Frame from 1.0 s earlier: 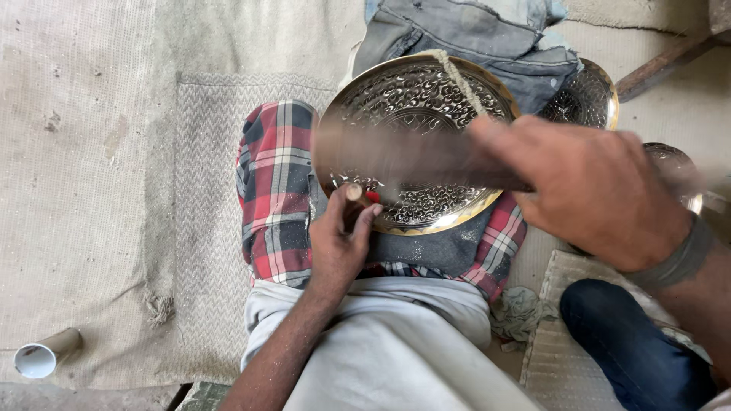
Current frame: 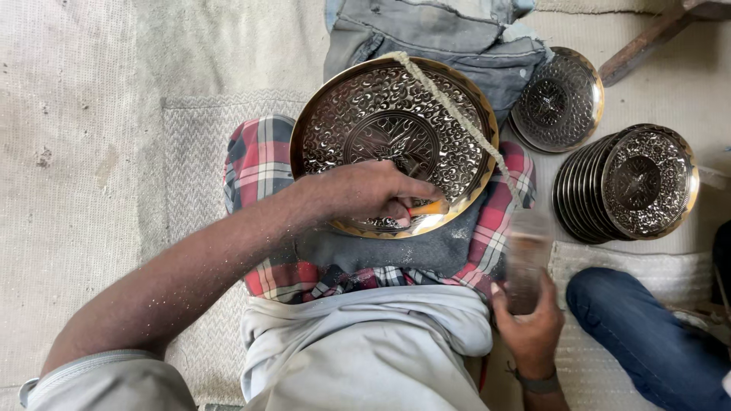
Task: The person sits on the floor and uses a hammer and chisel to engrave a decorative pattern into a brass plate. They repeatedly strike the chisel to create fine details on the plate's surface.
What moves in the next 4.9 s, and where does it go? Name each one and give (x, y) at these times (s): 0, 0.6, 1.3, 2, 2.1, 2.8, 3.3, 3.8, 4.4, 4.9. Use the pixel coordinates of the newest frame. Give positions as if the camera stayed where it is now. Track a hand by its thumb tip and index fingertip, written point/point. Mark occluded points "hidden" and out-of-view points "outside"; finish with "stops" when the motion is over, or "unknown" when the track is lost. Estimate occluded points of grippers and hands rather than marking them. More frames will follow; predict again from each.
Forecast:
wooden mallet bar: (527, 268) (533, 257) (531, 259) (505, 255) (510, 260) (506, 247) (509, 236) (526, 246) (492, 245) (515, 232)
orange-handled chisel: (425, 209) (427, 210) (427, 213) (426, 214) (425, 214) (425, 208) (422, 204) (423, 204) (423, 207) (417, 189)
left hand: (409, 226)/(443, 200) (412, 228)/(442, 200) (412, 227)/(443, 203) (411, 225)/(443, 208) (409, 223)/(442, 209) (411, 223)/(441, 199) (413, 221)/(440, 190) (411, 218)/(440, 192) (408, 218)/(439, 194) (409, 207)/(429, 171)
right hand: (497, 288)/(526, 273) (501, 289)/(530, 264) (502, 286)/(531, 259) (499, 286)/(528, 255) (495, 288)/(520, 256) (500, 279)/(529, 248) (511, 272)/(534, 239) (508, 276)/(530, 244) (502, 278)/(528, 248) (516, 272)/(542, 235)

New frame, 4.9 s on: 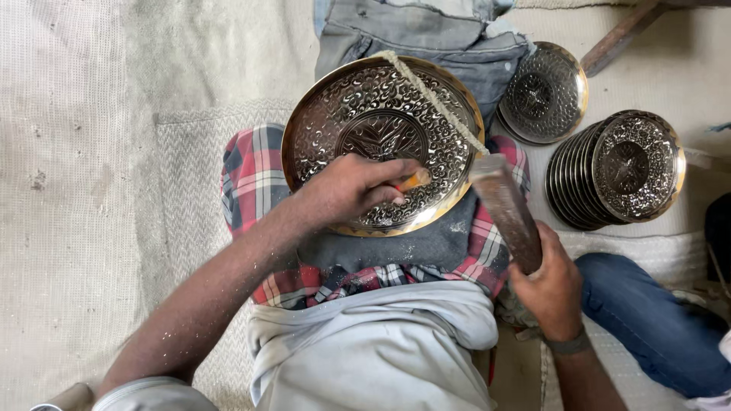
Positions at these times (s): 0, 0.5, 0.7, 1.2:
wooden mallet bar: (512, 221) (509, 216) (513, 220) (534, 206)
right hand: (516, 262)/(539, 222) (526, 243)/(547, 203) (527, 248)/(551, 204) (520, 252)/(548, 203)

